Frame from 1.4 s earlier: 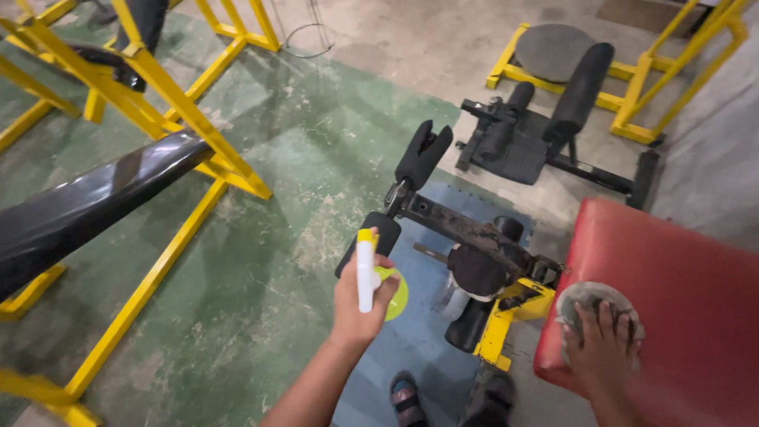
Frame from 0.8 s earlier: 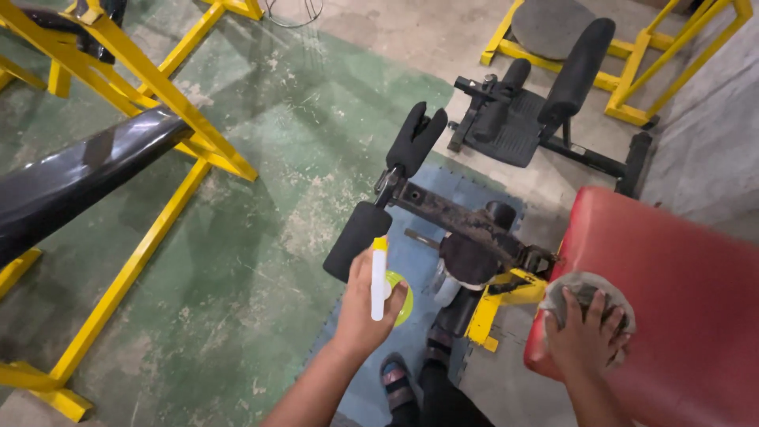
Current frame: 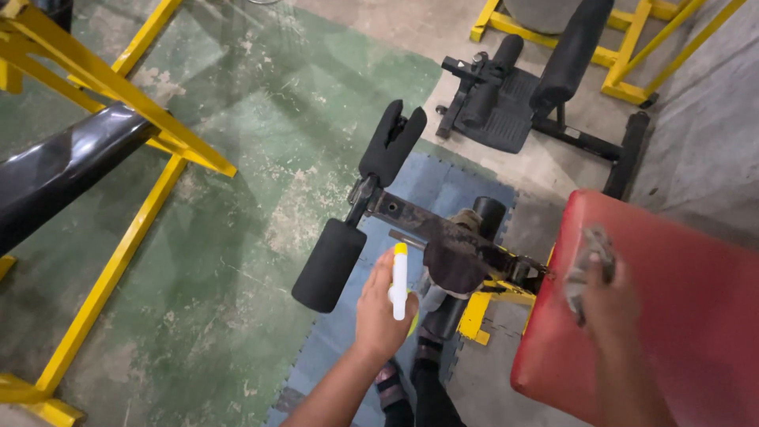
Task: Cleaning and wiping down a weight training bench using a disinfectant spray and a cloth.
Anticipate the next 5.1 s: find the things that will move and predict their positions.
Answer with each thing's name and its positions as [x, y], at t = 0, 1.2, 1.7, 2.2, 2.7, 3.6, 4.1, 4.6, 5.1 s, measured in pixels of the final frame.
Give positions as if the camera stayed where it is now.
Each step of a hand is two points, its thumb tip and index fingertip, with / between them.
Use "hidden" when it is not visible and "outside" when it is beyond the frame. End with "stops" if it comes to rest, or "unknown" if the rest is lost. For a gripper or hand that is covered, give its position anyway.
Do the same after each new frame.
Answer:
yellow-green spray bottle with white trigger head: [402, 297] [393, 288] [422, 310] [513, 349] [608, 362] [742, 352] [744, 346] [747, 353] [742, 345]
round grey cleaning cloth: [589, 273] [496, 258] [590, 282] [590, 356] [590, 321] outside outside [653, 229] [633, 211]
left hand: [411, 297]/[392, 253] [401, 293]/[386, 245] [430, 317]/[428, 262] [520, 357]/[535, 297] [619, 370]/[621, 312] [755, 348]/[745, 294] [747, 346]/[758, 296] [748, 349]/[754, 299] [747, 342]/[745, 294]
right hand: [595, 261]/[600, 258] [498, 263]/[501, 245] [628, 275]/[604, 250] [549, 370]/[568, 339] [548, 338]/[560, 300] [726, 380]/[744, 353] [733, 325]/[746, 298] [625, 234]/[623, 209] [606, 213]/[605, 186]

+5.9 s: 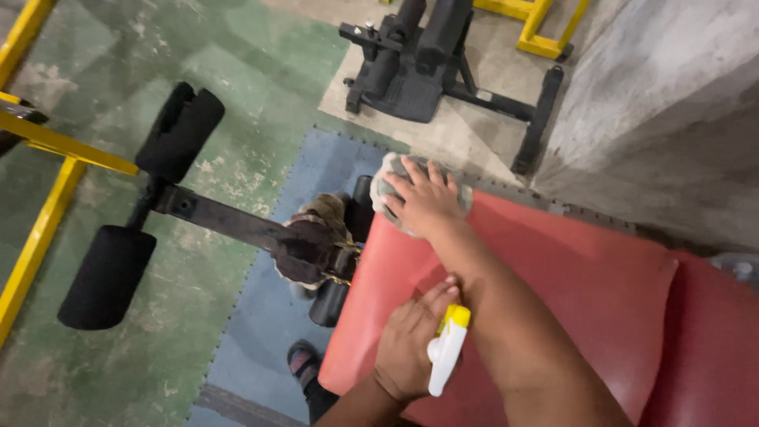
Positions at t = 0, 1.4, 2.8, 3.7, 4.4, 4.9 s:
yellow-green spray bottle with white trigger head: [447, 349] [445, 354] outside outside outside outside
round grey cleaning cloth: [417, 195] [556, 262] [390, 361] [551, 405] [606, 338] outside
left hand: [460, 336]/[456, 289] [461, 356]/[456, 305] outside/[301, 410] outside/[547, 411] outside/[619, 410] outside/[607, 408]
right hand: [388, 199]/[391, 174] [512, 263]/[531, 237] [358, 392]/[362, 359] [511, 397]/[555, 387] [575, 337]/[611, 318] outside

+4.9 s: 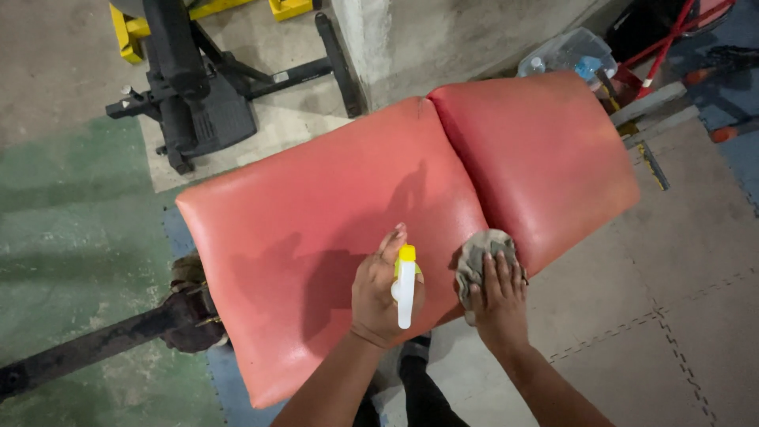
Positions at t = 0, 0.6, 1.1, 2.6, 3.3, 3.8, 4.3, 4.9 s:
yellow-green spray bottle with white trigger head: [407, 285] [406, 288] [404, 278] [408, 281] [368, 300] [248, 342] [251, 340] [246, 350]
round grey cleaning cloth: [487, 270] [448, 188] [429, 177] [368, 135] [454, 225] [382, 296] [378, 332] [243, 372]
left hand: [418, 271]/[403, 243] [415, 274]/[403, 235] [415, 270]/[402, 226] [417, 275]/[404, 230] [380, 292]/[357, 253] [266, 324]/[221, 304] [268, 330]/[214, 302] [265, 333]/[214, 308]
right hand: [472, 288]/[487, 257] [431, 208]/[443, 175] [405, 201]/[410, 165] [339, 149]/[338, 123] [436, 253]/[442, 218] [365, 329]/[352, 304] [395, 354]/[365, 376] [263, 413]/[238, 410]

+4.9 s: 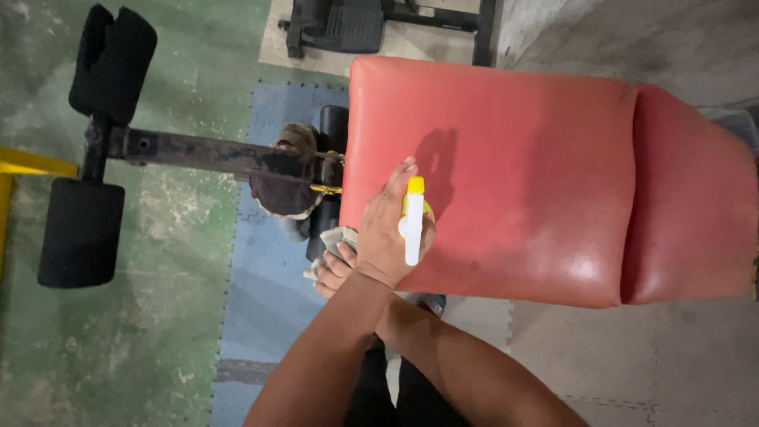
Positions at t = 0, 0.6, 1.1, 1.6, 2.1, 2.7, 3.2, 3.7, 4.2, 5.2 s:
yellow-green spray bottle with white trigger head: [414, 221] [422, 223] [421, 217] [480, 229] [563, 291] [680, 328] [626, 313] [633, 295] [647, 289] [668, 328]
round grey cleaning cloth: [334, 255] [556, 259] [518, 211] [559, 286] [625, 303] [689, 267] [695, 254] [705, 251] [712, 241] [705, 198]
left hand: [430, 216]/[415, 167] [431, 216]/[419, 171] [433, 214]/[417, 165] [484, 244]/[488, 192] [564, 306]/[585, 259] [679, 342]/[691, 286] [652, 314]/[625, 259] [665, 288]/[628, 241] [683, 278]/[645, 235] [694, 320]/[640, 283]
right hand: [338, 298]/[318, 285] [530, 289]/[532, 251] [495, 229]/[494, 201] [567, 274]/[541, 271] [640, 273]/[604, 263] [719, 264]/[682, 256] [712, 258]/[675, 252] [730, 258]/[692, 251] outside/[723, 247] outside/[738, 212]

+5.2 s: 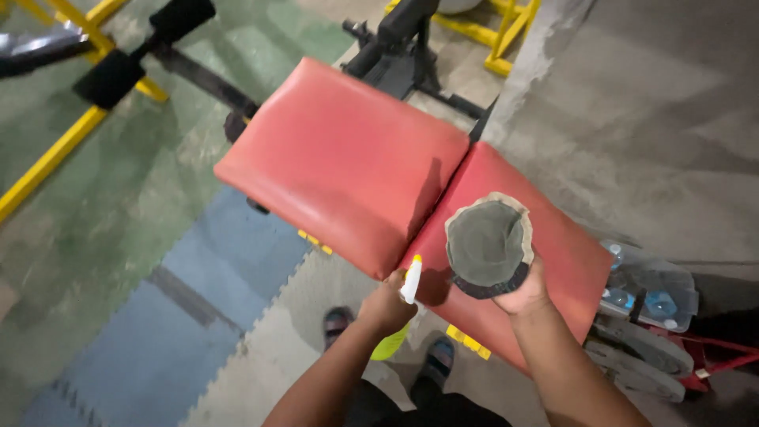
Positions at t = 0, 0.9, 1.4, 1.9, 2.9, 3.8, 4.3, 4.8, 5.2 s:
yellow-green spray bottle with white trigger head: [400, 311] [385, 284] [383, 213] [380, 216] [381, 221] [378, 222] [381, 216] [383, 208] [344, 196]
round grey cleaning cloth: [489, 244] [473, 241] [416, 263] [475, 176] [485, 173] [427, 195] [439, 180] [432, 199] [399, 241]
left hand: [415, 308]/[403, 273] [391, 294]/[379, 252] [396, 211]/[381, 177] [393, 209]/[379, 177] [393, 213]/[381, 182] [392, 215]/[378, 182] [397, 214]/[381, 176] [397, 208]/[381, 170] [358, 195]/[333, 161]
right hand: [529, 269]/[512, 269] [494, 226]/[484, 229] [397, 292]/[393, 272] [453, 193]/[463, 187] [466, 185]/[481, 165] [408, 208]/[422, 181] [422, 191]/[434, 171] [408, 220]/[423, 186] [386, 254]/[394, 232]

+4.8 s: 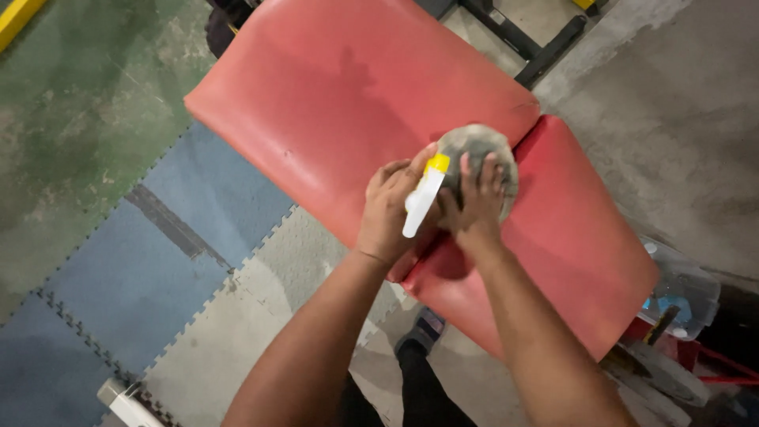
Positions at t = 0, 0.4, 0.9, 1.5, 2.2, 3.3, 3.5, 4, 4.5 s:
yellow-green spray bottle with white trigger head: [425, 195] [373, 172] [383, 181] [385, 186] [389, 194] [516, 230] [532, 232] [525, 248] [526, 239]
round grey cleaning cloth: [474, 173] [429, 223] [464, 199] [432, 263] [481, 250] [536, 251] [580, 300] [538, 212] [601, 251]
left hand: [441, 196]/[431, 145] [392, 171]/[365, 122] [399, 181]/[376, 133] [401, 181]/[379, 135] [410, 192]/[391, 156] [531, 239]/[538, 187] [544, 237]/[557, 186] [535, 253]/[543, 207] [536, 247]/[543, 202]
right hand: [440, 194]/[466, 155] [410, 236]/[424, 212] [441, 225]/[452, 194] [409, 287]/[417, 267] [482, 259]/[483, 254] [511, 257]/[534, 236] [568, 295]/[593, 282] [510, 216]/[528, 194] [591, 240]/[604, 227]

